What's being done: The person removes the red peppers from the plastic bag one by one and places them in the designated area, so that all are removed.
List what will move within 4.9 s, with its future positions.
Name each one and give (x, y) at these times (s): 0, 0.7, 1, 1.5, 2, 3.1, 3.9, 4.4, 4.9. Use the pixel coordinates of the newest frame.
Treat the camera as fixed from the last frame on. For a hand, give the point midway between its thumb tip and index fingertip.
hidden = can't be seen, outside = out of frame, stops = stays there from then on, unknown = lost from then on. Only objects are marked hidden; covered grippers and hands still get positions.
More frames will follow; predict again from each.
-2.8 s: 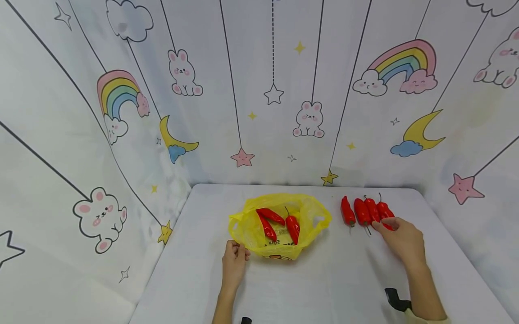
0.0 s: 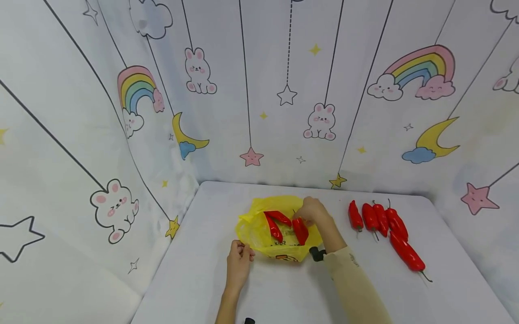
red pepper: (300, 230) (301, 231) (300, 230) (302, 230) (301, 228) (306, 212) (319, 202) (330, 202) (344, 204)
right hand: (300, 216) (301, 225) (301, 227) (302, 227) (303, 227) (306, 206) (322, 194) (333, 192) (347, 195)

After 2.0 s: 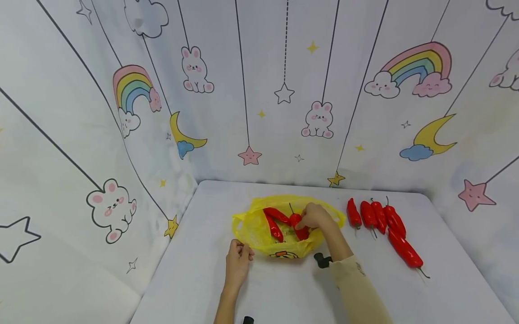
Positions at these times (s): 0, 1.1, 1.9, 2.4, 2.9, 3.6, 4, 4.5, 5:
red pepper: (299, 226) (304, 210) (317, 200) (328, 200) (342, 202) (358, 212) (370, 219) (383, 231) (390, 240)
right hand: (301, 225) (304, 205) (320, 192) (331, 191) (345, 193) (361, 202) (375, 211) (390, 222) (397, 233)

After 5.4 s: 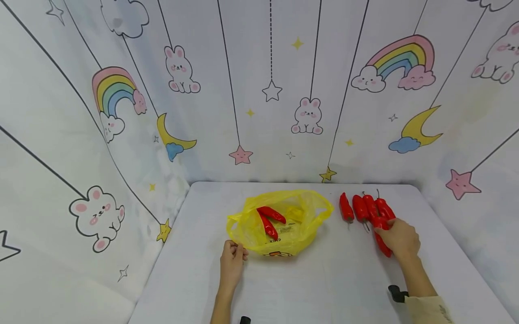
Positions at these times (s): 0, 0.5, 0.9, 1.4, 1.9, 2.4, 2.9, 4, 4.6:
right hand: (388, 228) (386, 234) (385, 238) (381, 227) (378, 210) (369, 198) (354, 190) (307, 192) (289, 210)

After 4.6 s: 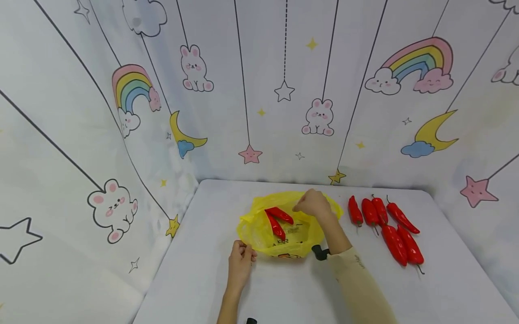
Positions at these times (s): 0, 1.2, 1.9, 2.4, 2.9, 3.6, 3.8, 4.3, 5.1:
red pepper: (280, 214) (280, 214) (275, 212) (277, 211) (280, 209) (287, 207) (289, 209) (294, 214) (303, 219)
right hand: (298, 211) (283, 214) (285, 219) (287, 219) (289, 215) (296, 211) (299, 213) (304, 218) (312, 226)

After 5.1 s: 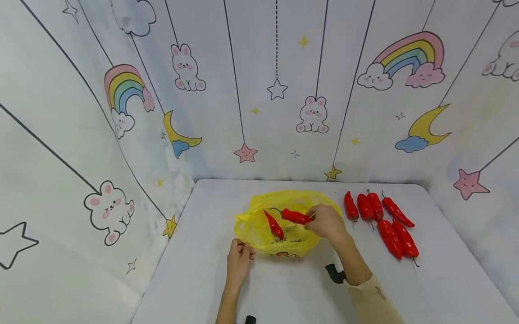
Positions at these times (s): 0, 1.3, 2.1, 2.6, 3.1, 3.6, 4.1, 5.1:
red pepper: (298, 218) (325, 210) (364, 220) (373, 225) (377, 231) (378, 236) (378, 237) (378, 240)
right hand: (308, 224) (334, 221) (370, 231) (381, 238) (383, 244) (388, 248) (388, 249) (363, 220)

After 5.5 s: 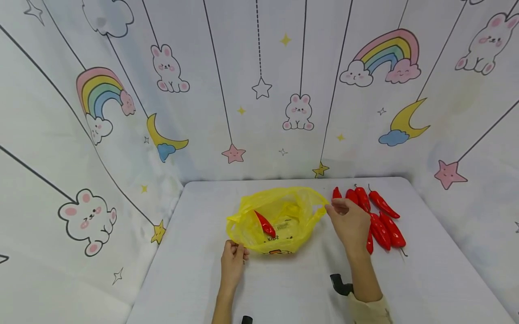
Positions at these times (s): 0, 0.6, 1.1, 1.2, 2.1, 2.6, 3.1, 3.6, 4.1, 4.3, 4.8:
right hand: (332, 203) (304, 198) (283, 201) (280, 202) (265, 211) (262, 220) (263, 223) (263, 225) (264, 222) (265, 221) (270, 221)

